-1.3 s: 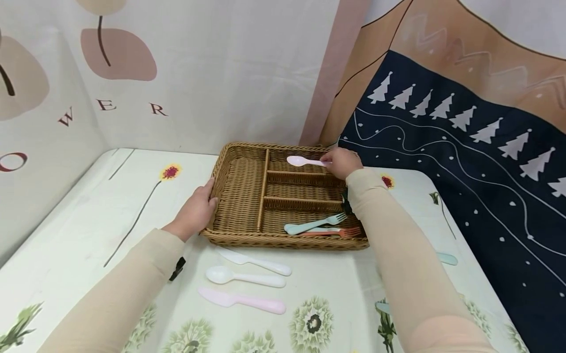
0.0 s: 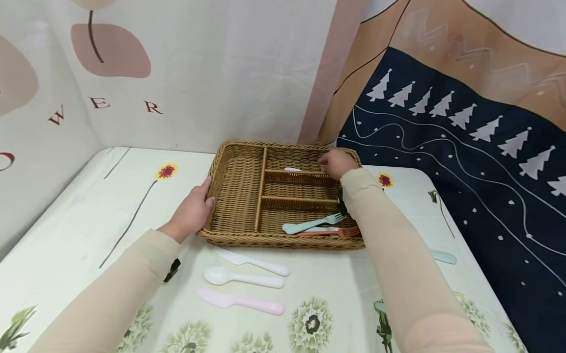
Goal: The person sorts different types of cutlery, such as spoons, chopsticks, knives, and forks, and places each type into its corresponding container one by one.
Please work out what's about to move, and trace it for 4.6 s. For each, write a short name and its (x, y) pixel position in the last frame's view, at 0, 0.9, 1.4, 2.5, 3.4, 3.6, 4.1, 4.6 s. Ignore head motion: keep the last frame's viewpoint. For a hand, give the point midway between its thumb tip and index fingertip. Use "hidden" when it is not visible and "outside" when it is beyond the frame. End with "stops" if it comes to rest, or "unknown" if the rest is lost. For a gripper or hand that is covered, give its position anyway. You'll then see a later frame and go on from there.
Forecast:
right hand: (314, 165) (309, 150) (300, 157) (271, 208) (255, 251) (254, 259) (249, 272) (250, 276)

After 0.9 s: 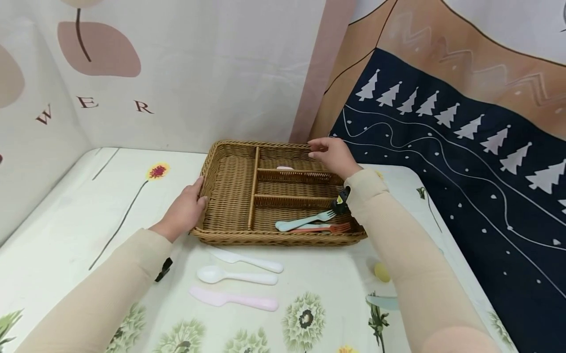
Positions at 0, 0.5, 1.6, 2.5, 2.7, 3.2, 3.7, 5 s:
right hand: (301, 149) (292, 156) (264, 206) (249, 249) (248, 257) (242, 270) stops

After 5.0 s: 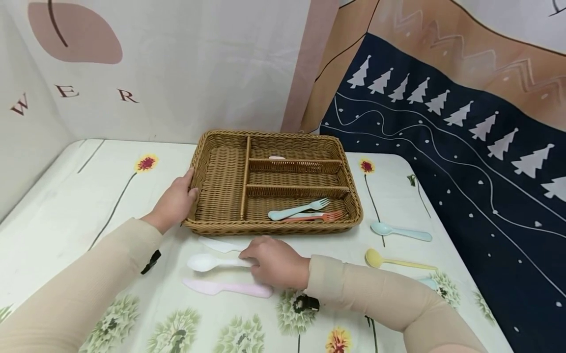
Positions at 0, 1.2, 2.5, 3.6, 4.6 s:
white plastic spoon: (227, 263) (256, 183) (281, 149) (292, 148) (287, 152)
right hand: (238, 263) (267, 188) (288, 154) (298, 152) (294, 154)

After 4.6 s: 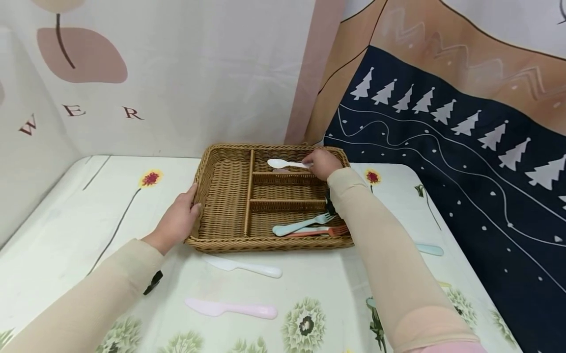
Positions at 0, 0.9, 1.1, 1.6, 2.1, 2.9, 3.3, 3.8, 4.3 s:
right hand: (298, 165) (297, 164) (297, 158) (308, 153) (320, 156) (353, 180) (363, 195) (374, 220) (388, 236)

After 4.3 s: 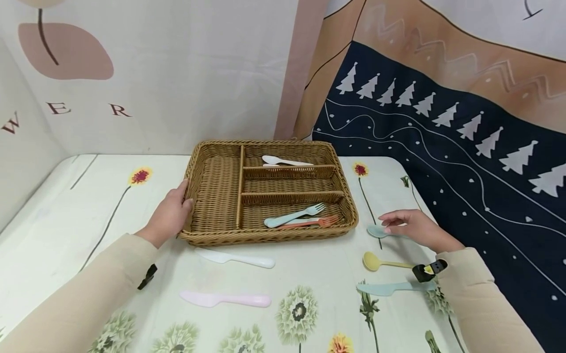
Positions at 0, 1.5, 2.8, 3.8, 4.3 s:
yellow plastic spoon: (394, 264) (394, 263) (393, 262) (395, 234) (382, 210)
right hand: (375, 225) (399, 260) (397, 267) (399, 240) (385, 215)

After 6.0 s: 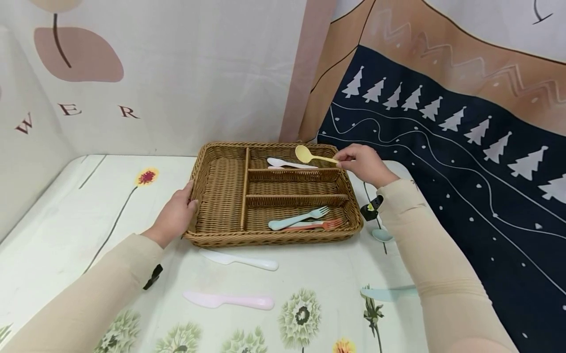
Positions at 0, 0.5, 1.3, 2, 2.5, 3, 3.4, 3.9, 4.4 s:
yellow plastic spoon: (320, 158) (308, 153) (293, 152) (286, 159) (283, 163) (274, 168) stops
right hand: (329, 163) (317, 159) (301, 156) (293, 162) (290, 164) (292, 165) (291, 162) (300, 155) (314, 152)

